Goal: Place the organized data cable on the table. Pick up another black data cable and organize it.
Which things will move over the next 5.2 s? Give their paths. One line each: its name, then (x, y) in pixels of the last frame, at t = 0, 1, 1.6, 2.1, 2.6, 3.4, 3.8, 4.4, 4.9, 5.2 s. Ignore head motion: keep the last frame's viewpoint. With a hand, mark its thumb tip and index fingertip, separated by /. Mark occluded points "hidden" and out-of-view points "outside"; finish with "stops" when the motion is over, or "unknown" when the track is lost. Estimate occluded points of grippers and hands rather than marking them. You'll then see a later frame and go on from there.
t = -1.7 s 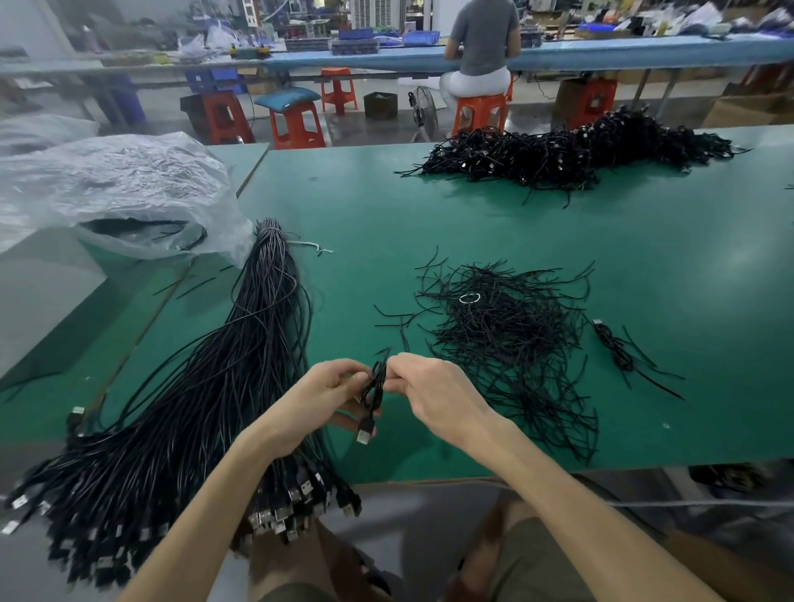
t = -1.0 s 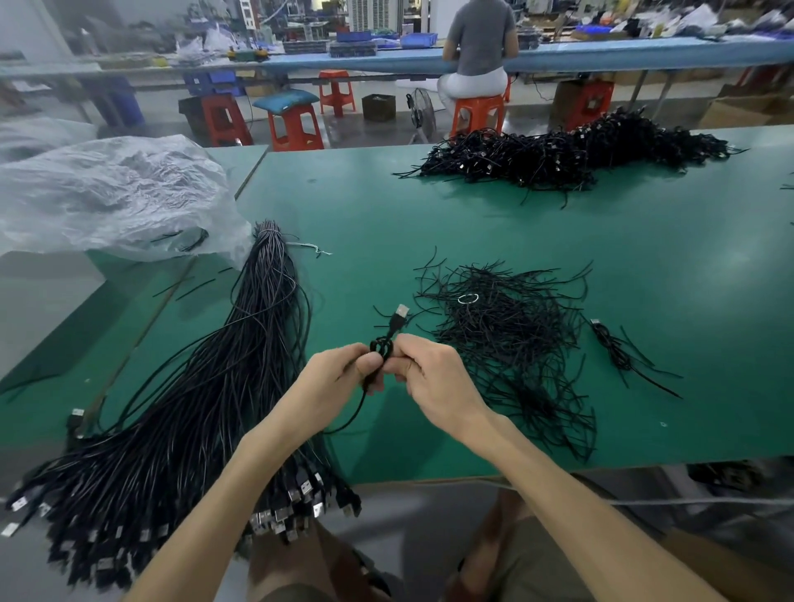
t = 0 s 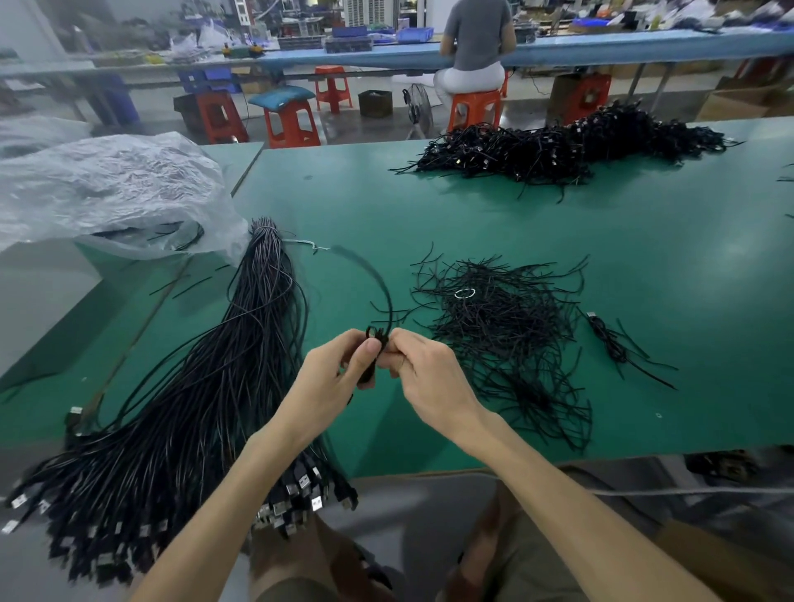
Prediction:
black USB data cable: (376, 343) (359, 352) (364, 352) (397, 366) (447, 363) (589, 319) (595, 324) (608, 339) stops
black USB data cable: hidden hidden hidden hidden hidden hidden hidden (365, 385) (410, 334) (389, 384)
left hand: (379, 339)/(381, 354) (370, 361)/(379, 339) (375, 337)/(360, 371) (393, 341)/(403, 350) (426, 352)/(430, 360) (283, 371)/(260, 368) (269, 366)/(251, 379) (386, 343)/(381, 366) (302, 302)/(323, 293) (332, 313)/(347, 303)
right hand: (388, 351)/(395, 363) (387, 348)/(399, 358) (381, 358)/(392, 364) (401, 355)/(403, 348) (439, 352)/(433, 358) (600, 321)/(596, 320) (599, 320)/(614, 317) (399, 366)/(370, 295) (434, 349)/(429, 375) (398, 394)/(400, 420)

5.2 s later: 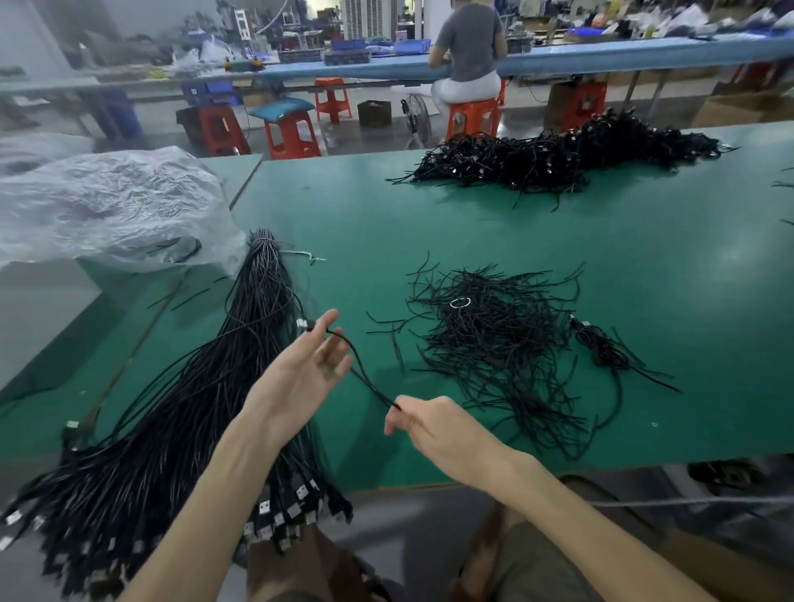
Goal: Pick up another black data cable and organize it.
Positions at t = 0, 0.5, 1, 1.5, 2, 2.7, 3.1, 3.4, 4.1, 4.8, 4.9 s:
black USB data cable: (382, 396) (377, 409) (391, 407) (363, 387) (349, 378) (348, 398) (347, 383) (334, 377) (348, 387) (327, 374) (343, 379)
left hand: (325, 326)/(340, 315) (289, 314)/(318, 321) (401, 415)/(400, 468) (391, 368)/(416, 363) (336, 328)/(398, 332) (381, 391)/(393, 425) (356, 345)/(390, 339) (348, 329)/(347, 385) (365, 357)/(398, 363) (333, 328)/(347, 345) (352, 335)/(368, 355)
right hand: (391, 407)/(394, 433) (391, 419)/(399, 457) (402, 375)/(427, 418) (383, 346)/(391, 405) (360, 389)/(375, 446) (363, 364)/(391, 417) (362, 371)/(382, 426) (388, 356)/(407, 403) (365, 349)/(379, 405) (333, 405)/(340, 365) (342, 399)/(344, 368)

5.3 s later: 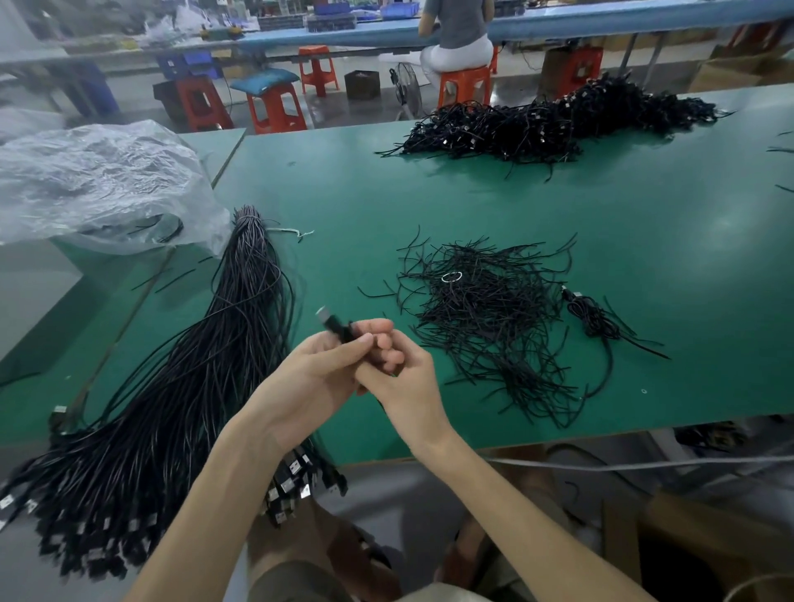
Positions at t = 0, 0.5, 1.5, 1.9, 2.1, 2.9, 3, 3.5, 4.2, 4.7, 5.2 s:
black USB data cable: (351, 339) (350, 350) (363, 352) (352, 371) (354, 369) (344, 354) (327, 340) (332, 341) (333, 341) (340, 343) (346, 350)
black twist tie: hidden hidden hidden hidden hidden hidden hidden hidden (351, 332) (340, 352) (341, 359)
left hand: (375, 341)/(395, 337) (366, 351)/(391, 358) (356, 362)/(363, 354) (356, 372)/(348, 365) (350, 364)/(343, 361) (336, 349)/(333, 383) (317, 340)/(319, 370) (325, 346)/(333, 370) (326, 346)/(331, 369) (332, 345)/(338, 372) (337, 349)/(332, 377)
right hand: (349, 361)/(348, 339) (346, 370)/(348, 339) (362, 369)/(358, 331) (360, 381)/(350, 366) (359, 375)/(359, 346) (366, 364)/(359, 328) (371, 352)/(375, 322) (397, 331)/(408, 330) (361, 335)/(362, 333) (343, 356)/(358, 346) (341, 364)/(354, 345)

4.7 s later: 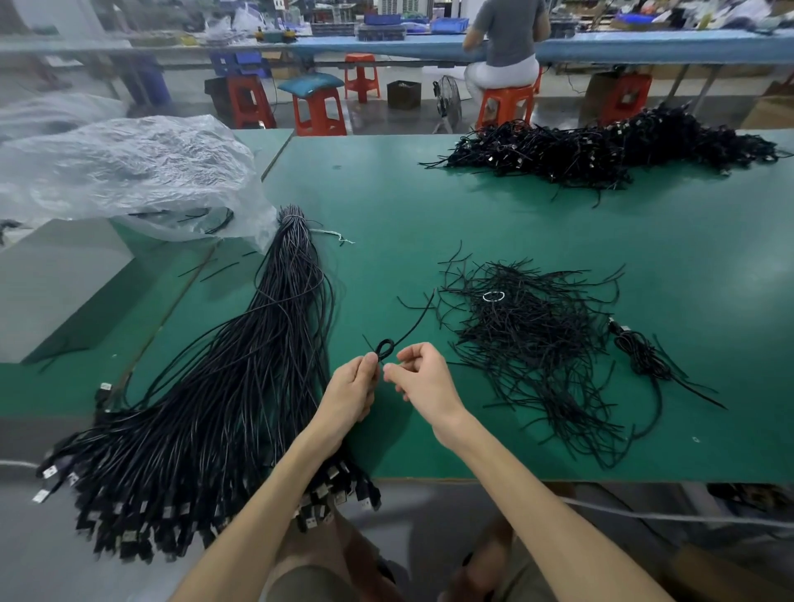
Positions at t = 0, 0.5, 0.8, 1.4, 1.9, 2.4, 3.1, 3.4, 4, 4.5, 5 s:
black USB data cable: (381, 353) (387, 360) (390, 361) (388, 362) (403, 357) (404, 369) (403, 349) (404, 365) (410, 373) (402, 371) (410, 380)
black twist tie: (381, 361) (382, 369) (381, 369) (382, 370) (406, 356) (406, 362) (403, 355) (403, 365) (408, 367) hidden hidden
left hand: (373, 354)/(377, 381) (378, 358)/(372, 387) (378, 363)/(373, 389) (378, 364)/(372, 390) (375, 360)/(392, 350) (386, 388)/(418, 334) (404, 349)/(397, 371) (389, 348)/(369, 394) (397, 387)/(422, 347) (401, 348)/(375, 377) (408, 352)/(378, 387)
right hand: (384, 365)/(398, 358) (382, 374)/(394, 356) (373, 380)/(371, 352) (386, 374)/(387, 378) (411, 357)/(421, 365) (408, 369)/(415, 375) (407, 368)/(422, 374) (428, 361)/(424, 370) (435, 369)/(427, 374) (423, 356)/(421, 366) (424, 366)/(424, 370)

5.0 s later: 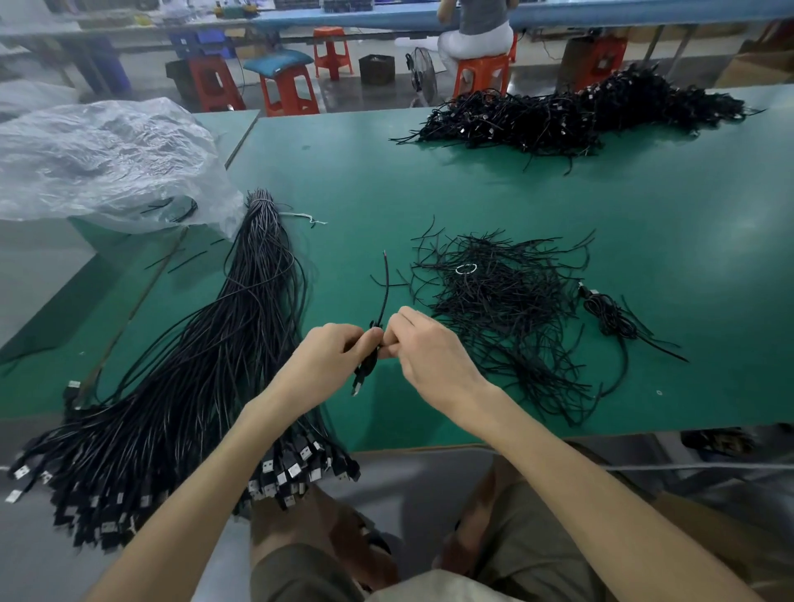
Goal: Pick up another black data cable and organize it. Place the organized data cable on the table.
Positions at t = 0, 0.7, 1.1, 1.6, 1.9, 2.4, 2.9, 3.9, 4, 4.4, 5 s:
black USB data cable: (370, 353) (495, 325) (600, 322) (594, 323) stops
black USB data cable: hidden hidden hidden (328, 339) (377, 380) (382, 357) (379, 373) (358, 343) (356, 360) (363, 340) (348, 369)
left hand: (376, 328)/(348, 364) (367, 316)/(364, 344) (304, 362)/(279, 372) (340, 313)/(329, 343) (415, 352)/(395, 384) (331, 297)/(348, 285) (317, 275)/(339, 292) (315, 270)/(357, 281) (322, 269)/(333, 320) (378, 342)/(406, 360) (342, 299)/(334, 351)
right hand: (392, 341)/(392, 344) (491, 299)/(494, 309) (595, 296)/(607, 321) (538, 291)/(544, 262) (395, 363)/(361, 324) (384, 372)/(384, 394) (388, 390)/(393, 431) (383, 349)/(400, 408) (388, 338)/(410, 392) (374, 294)/(396, 347) (381, 307)/(410, 348)

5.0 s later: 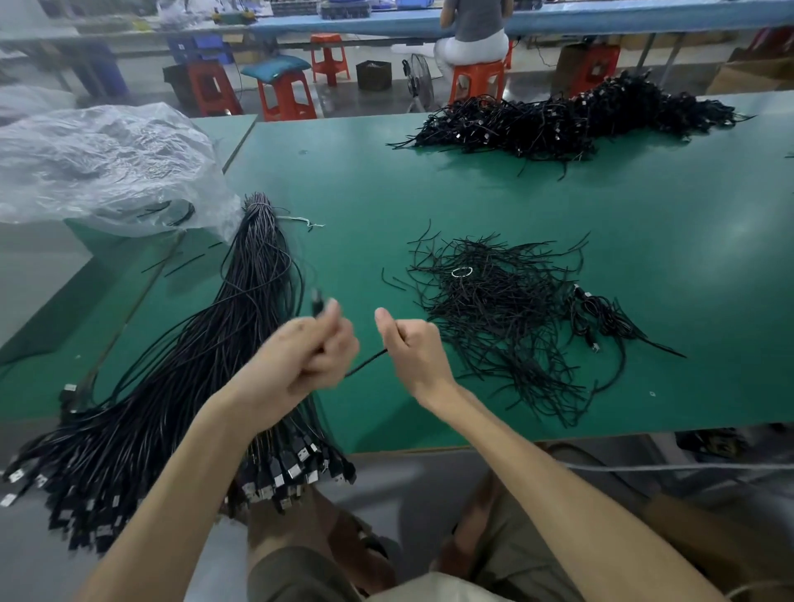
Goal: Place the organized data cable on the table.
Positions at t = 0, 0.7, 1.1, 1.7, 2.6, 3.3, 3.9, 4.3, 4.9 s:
black USB data cable: (345, 370) (323, 328) (358, 355) (361, 346) (372, 356) (373, 355) (376, 351) (373, 353) (388, 354)
left hand: (339, 300)/(332, 352) (314, 288)/(335, 286) (345, 304)/(359, 320) (378, 349)/(401, 344) (382, 351)/(398, 341) (383, 354)/(398, 351) (380, 349)/(394, 350) (388, 360)/(390, 369) (386, 360)/(398, 356)
right hand: (378, 309)/(406, 350) (357, 334)/(372, 383) (333, 369)/(348, 333) (367, 378)/(353, 340) (371, 372)/(372, 345) (373, 366)/(372, 341) (370, 359)/(371, 337) (376, 379)/(365, 340) (380, 367)/(373, 338)

